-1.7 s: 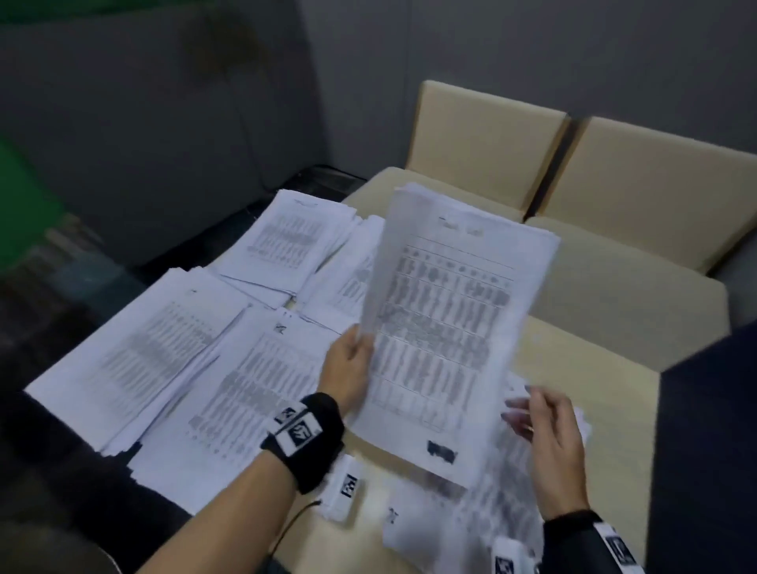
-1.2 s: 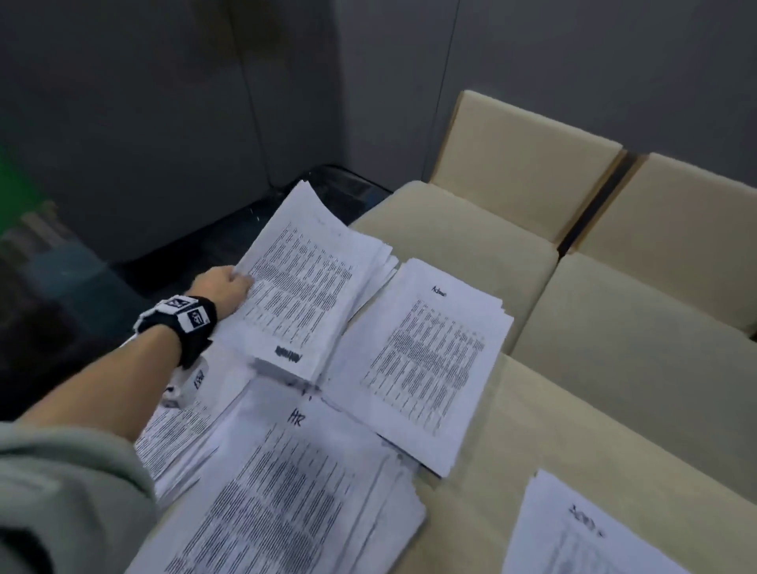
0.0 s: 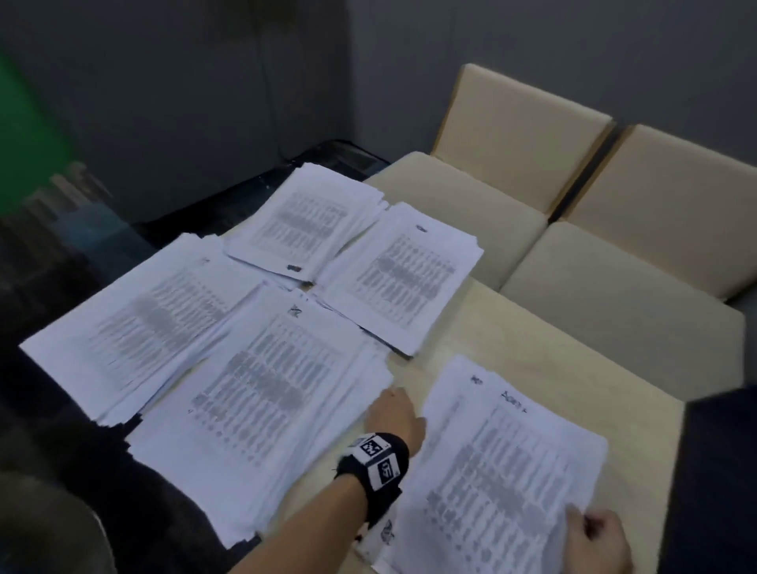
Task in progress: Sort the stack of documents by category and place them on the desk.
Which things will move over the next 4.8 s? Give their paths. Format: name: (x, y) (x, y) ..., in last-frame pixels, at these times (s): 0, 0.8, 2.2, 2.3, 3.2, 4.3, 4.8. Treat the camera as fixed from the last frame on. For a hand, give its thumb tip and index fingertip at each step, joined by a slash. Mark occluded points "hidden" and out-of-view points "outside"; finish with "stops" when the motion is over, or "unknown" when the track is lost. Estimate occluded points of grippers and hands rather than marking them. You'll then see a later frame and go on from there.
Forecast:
thin bunch of Admin sheets: hidden (498, 501) (512, 524) (508, 530) (520, 531) (521, 525) (539, 496)

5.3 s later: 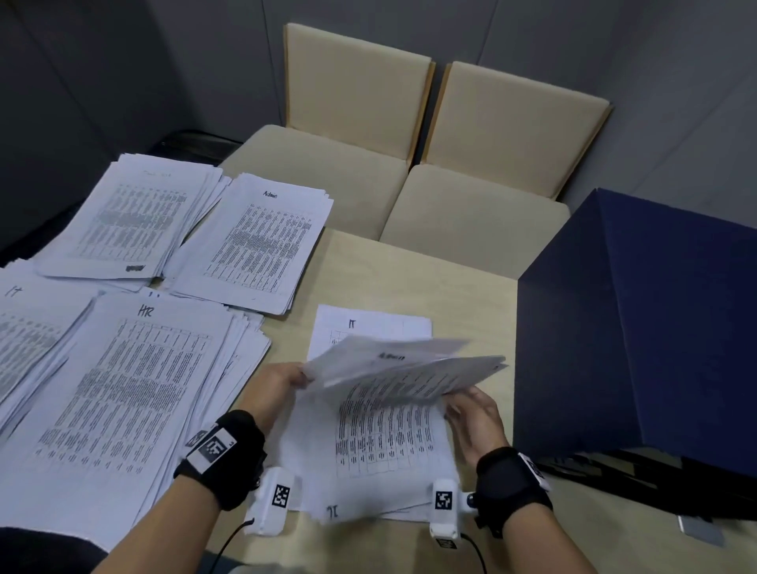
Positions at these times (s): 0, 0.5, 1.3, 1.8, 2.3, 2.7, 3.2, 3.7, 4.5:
thin bunch of Admin sheets: (388, 420) (403, 432) (376, 287) (351, 258) (271, 253) (257, 252) stops
bunch of IT sheets: (373, 328) (373, 328) (373, 328) (373, 328) (373, 328) (347, 359) (361, 404) (370, 405) (375, 402)
left hand: (301, 382)/(318, 385) (302, 381)/(312, 366) (319, 304)/(323, 298) (281, 250)/(286, 250) (209, 238)/(189, 232) (326, 337)/(311, 332) (331, 353)/(316, 354) (310, 335)/(320, 343) (338, 337)/(341, 341)
right hand: (445, 404)/(443, 397) (463, 398)/(465, 385) (409, 340)/(419, 325) (402, 373)/(438, 373) (424, 373)/(437, 374) (443, 386)/(443, 385) (472, 410)/(462, 404) (446, 404)/(455, 383) (450, 399)/(454, 391)

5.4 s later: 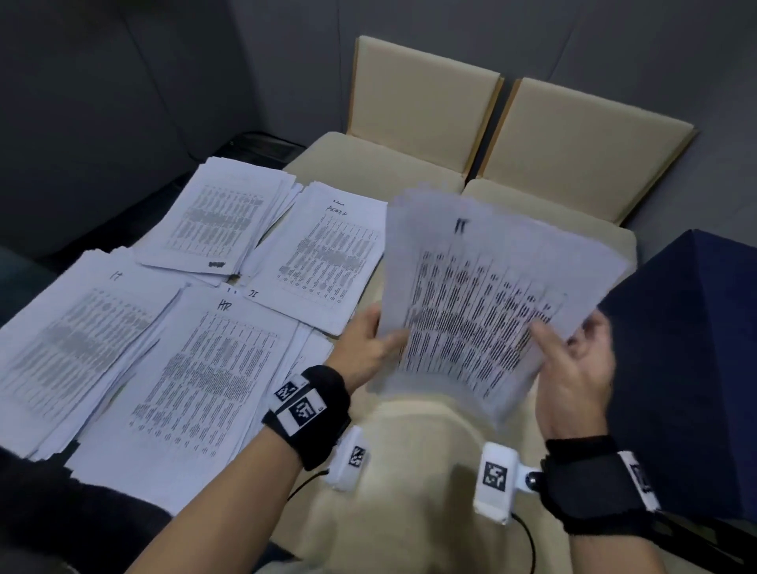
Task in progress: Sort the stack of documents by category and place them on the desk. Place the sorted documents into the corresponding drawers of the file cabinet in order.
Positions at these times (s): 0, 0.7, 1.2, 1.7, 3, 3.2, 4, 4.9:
bunch of IT sheets: (479, 314) (275, 319) (122, 345) (130, 329) stops
HR paper stack: (207, 385) (207, 385) (207, 385) (210, 387) (423, 425) (445, 399) (404, 368) (428, 357)
left hand: (406, 336)/(414, 318) (178, 328)/(183, 323) outside (169, 365)/(157, 347) (370, 406)/(367, 381) (384, 384)/(378, 328) (374, 333)/(363, 281) (341, 321)/(349, 290)
right hand: (536, 325)/(569, 303) (373, 380)/(370, 378) (284, 437)/(286, 434) (262, 413)/(269, 421) (442, 467)/(464, 452) (460, 445)/(488, 430) (433, 397)/(480, 379) (501, 416)/(517, 394)

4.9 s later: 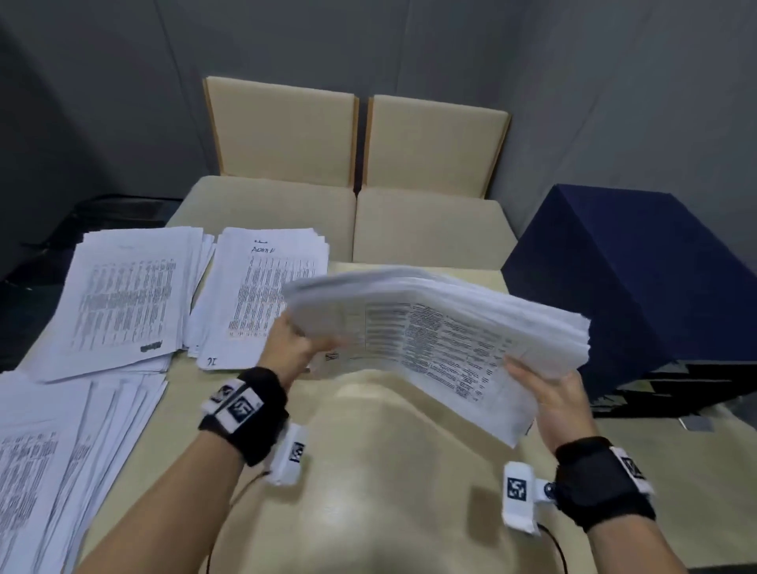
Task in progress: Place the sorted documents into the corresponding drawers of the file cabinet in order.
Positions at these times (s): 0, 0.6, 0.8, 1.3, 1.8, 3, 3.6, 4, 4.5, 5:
HR paper stack: (432, 343) (437, 351) (435, 345) (437, 339) (442, 338) (436, 322) (438, 312) (447, 320) (439, 308) (444, 297)
left hand: (348, 342)/(335, 314) (367, 354)/(365, 326) (369, 311)/(362, 316) (378, 295)/(354, 288) (394, 320)/(390, 302) (393, 305)/(370, 296) (399, 301)/(376, 280) (403, 302)/(390, 286) (395, 298)/(379, 280) (393, 292)/(381, 276)
right hand: (508, 364)/(510, 342) (521, 362)/(538, 350) (519, 353)/(530, 339) (541, 334)/(536, 309) (511, 351)/(520, 339) (526, 314)/(526, 313) (515, 318)/(519, 311) (509, 334)/(517, 320) (494, 329)/(505, 317) (495, 315)/(503, 305)

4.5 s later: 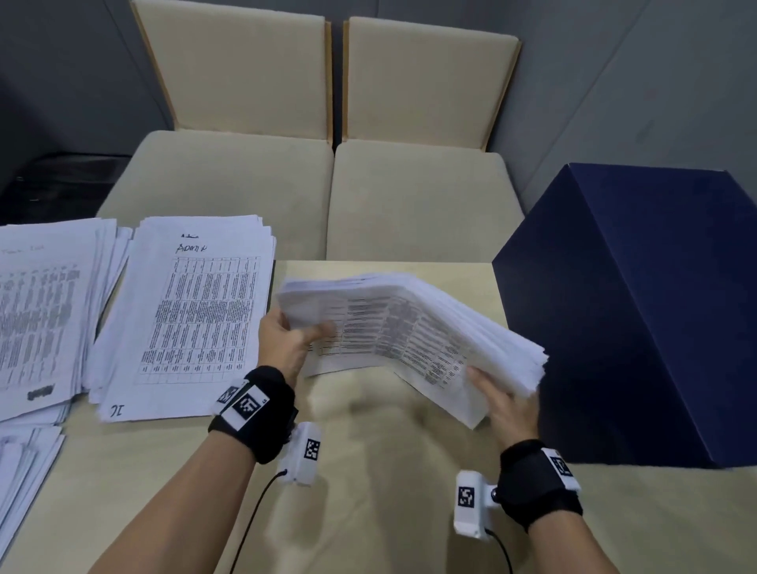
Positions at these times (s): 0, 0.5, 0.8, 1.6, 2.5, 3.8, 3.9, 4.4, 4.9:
HR paper stack: (405, 334) (413, 313) (399, 316) (432, 382) outside outside outside outside (659, 470)
left hand: (339, 335)/(321, 305) (342, 319)/(327, 295) (346, 316)/(327, 289) (338, 413)/(341, 384) outside/(474, 572) (634, 571)/outside (645, 573)/(602, 569) (622, 537)/(612, 531) outside
right hand: (470, 371)/(486, 354) (474, 346)/(486, 331) (447, 359)/(461, 344) (504, 417)/(516, 421) outside outside outside outside (699, 478)/(698, 481)

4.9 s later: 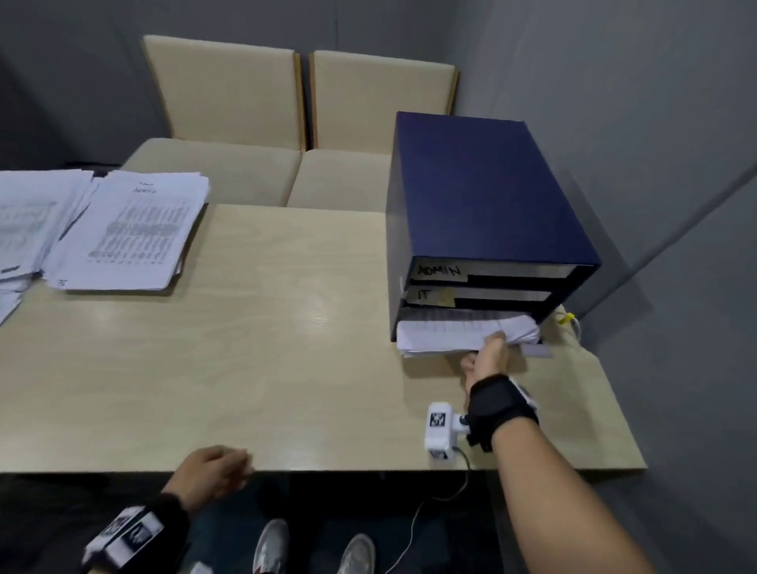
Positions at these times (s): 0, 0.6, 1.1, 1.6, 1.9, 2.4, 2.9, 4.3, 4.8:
thick Admin paper stack: (134, 231) (134, 231) (134, 231) (145, 232) (148, 243) (104, 200) (83, 202) (123, 224) (133, 215)
left hand: (244, 458)/(247, 469) (101, 354)/(106, 359) (65, 246)/(56, 241) (98, 226)/(82, 224) (111, 228)/(96, 231) (62, 198)/(53, 188) (10, 193)/(27, 188) (57, 242)/(48, 220) (73, 216)/(55, 192)
right hand: (493, 336)/(488, 335) (374, 330)/(374, 336) (201, 259)/(197, 267) (169, 208)/(198, 218) (178, 228)/(190, 229) (134, 205)/(145, 190) (108, 222)/(132, 210) (171, 229)/(192, 218) (174, 232)/(195, 224)

